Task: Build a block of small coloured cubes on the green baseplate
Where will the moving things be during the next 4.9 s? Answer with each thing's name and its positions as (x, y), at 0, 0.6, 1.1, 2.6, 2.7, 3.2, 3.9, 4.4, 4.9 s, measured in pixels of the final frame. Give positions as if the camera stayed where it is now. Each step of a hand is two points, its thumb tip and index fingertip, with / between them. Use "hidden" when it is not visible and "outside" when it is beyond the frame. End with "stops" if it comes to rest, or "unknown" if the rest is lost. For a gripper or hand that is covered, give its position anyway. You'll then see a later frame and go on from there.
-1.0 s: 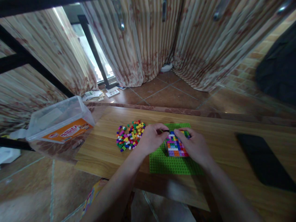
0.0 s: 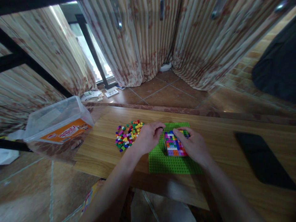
green baseplate with block of coloured cubes: (173, 147) (173, 147) (173, 147) (173, 147) (173, 147) (173, 147) (179, 149) (179, 159) (172, 159)
small dark purple cube: (163, 129) (166, 130) (169, 132) hidden hidden hidden hidden hidden hidden
left hand: (160, 130)/(167, 130) (165, 133)/(166, 132) (167, 133)/(173, 133) (169, 132)/(172, 134) (169, 132)/(172, 135) (169, 132)/(172, 135) (169, 138)/(174, 134) (174, 155)/(175, 148) (142, 128)/(145, 128)
right hand: (174, 130)/(175, 132) (174, 130)/(175, 132) (174, 130)/(175, 132) (174, 130)/(175, 132) (174, 130)/(175, 132) (174, 130)/(175, 132) (194, 124)/(184, 130) (196, 122)/(187, 130) (194, 121)/(184, 129)

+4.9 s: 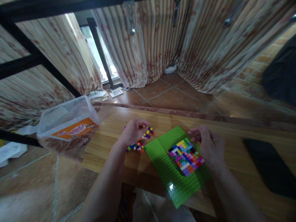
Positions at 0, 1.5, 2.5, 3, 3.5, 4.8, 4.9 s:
small purple cube: hidden (176, 133) (196, 143) (192, 146) (192, 146) hidden hidden
left hand: (148, 129)/(151, 129) (177, 135)/(177, 137) (183, 148)/(180, 140) (182, 165)/(183, 140) (180, 172)/(184, 140) (169, 152)/(181, 139) (160, 143)/(171, 135)
right hand: (202, 125)/(191, 132) (181, 138)/(179, 133) (197, 144)/(196, 143) (192, 148)/(192, 148) (192, 147)/(193, 149) (204, 133)/(195, 139) (205, 133)/(196, 138)

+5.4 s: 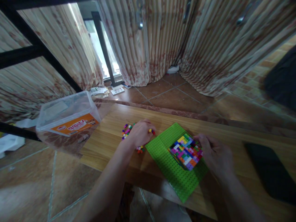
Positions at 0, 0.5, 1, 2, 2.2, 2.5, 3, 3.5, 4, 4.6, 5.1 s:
small red cube: hidden hidden hidden (197, 139) (194, 141) (193, 142) (191, 143) hidden hidden hidden hidden
left hand: (150, 134)/(156, 135) (157, 132)/(161, 134) (179, 140)/(183, 135) (177, 136)/(180, 130) (176, 135)/(179, 130) (176, 136)/(179, 132) (176, 137)/(180, 133) (178, 139)/(181, 136) (179, 140)/(182, 137) (169, 131)/(172, 128) (165, 129)/(169, 127)
right hand: (199, 135)/(193, 140) (199, 136)/(193, 139) (188, 142)/(186, 137) (198, 140)/(197, 140) (196, 143)/(195, 142) (194, 144)/(193, 144) (193, 144)/(194, 146) (191, 144)/(193, 146) (191, 144)/(193, 148) (190, 139)/(190, 144) (191, 139)/(189, 143)

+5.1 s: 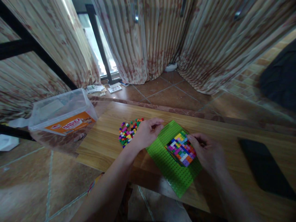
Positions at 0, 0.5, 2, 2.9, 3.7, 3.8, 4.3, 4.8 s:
small yellow cube: hidden hidden hidden hidden (196, 135) (199, 137) (194, 141) hidden
left hand: (162, 127)/(166, 124) (153, 122)/(156, 119) (147, 129)/(152, 129) (176, 137)/(177, 134) (178, 136)/(178, 132) (176, 135)/(176, 131) (176, 135)/(177, 134) (175, 136)/(177, 135)
right hand: (188, 136)/(186, 140) (194, 134)/(186, 138) (190, 136)/(186, 141) (183, 140)/(182, 134) (197, 138)/(196, 137) (200, 139)/(200, 137) (194, 143)/(192, 141) (193, 142)/(193, 135)

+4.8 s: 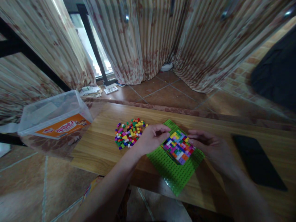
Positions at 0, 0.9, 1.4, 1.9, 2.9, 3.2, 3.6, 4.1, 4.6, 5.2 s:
small orange cube: hidden hidden hidden hidden (148, 118) (170, 125) (174, 129) (172, 130) (164, 125) (166, 127)
small green cube: hidden hidden hidden hidden hidden hidden hidden (175, 130) (182, 134) hidden
left hand: (171, 135)/(172, 134) (171, 136)/(173, 136) (172, 136)/(173, 137) (132, 123)/(137, 119) (149, 121)/(149, 119) (173, 130)/(172, 126) (174, 133)/(177, 129) (171, 133)/(175, 132) (164, 127)/(167, 126) (166, 129)/(169, 128)
right hand: (188, 140)/(188, 133) (186, 138)/(184, 134) (182, 133)/(178, 132) (180, 133)/(179, 133) (186, 129)/(182, 129) (177, 134)/(175, 130) (178, 132)/(174, 131) (177, 132)/(174, 132) (185, 136)/(182, 136) (179, 138)/(179, 140)

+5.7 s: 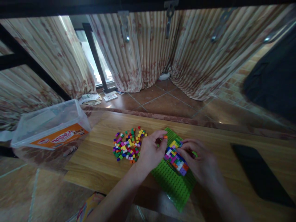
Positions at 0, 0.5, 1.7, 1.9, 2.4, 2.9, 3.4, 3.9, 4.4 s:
small orange cube: (166, 138) (169, 139) (193, 148) (191, 149) (189, 150) (188, 150) (187, 150) hidden hidden
left hand: (166, 140)/(169, 136) (169, 141)/(173, 141) (177, 152)/(176, 138) (178, 155)/(177, 139) (179, 155)/(179, 141) (179, 155)/(179, 142) stops
right hand: (179, 149)/(180, 153) (182, 149)/(182, 149) (194, 148)/(194, 146) (191, 150)/(190, 147) (188, 152)/(187, 148) (187, 152)/(188, 150) (187, 152)/(187, 150) (187, 152)/(186, 152) (189, 145)/(185, 148)

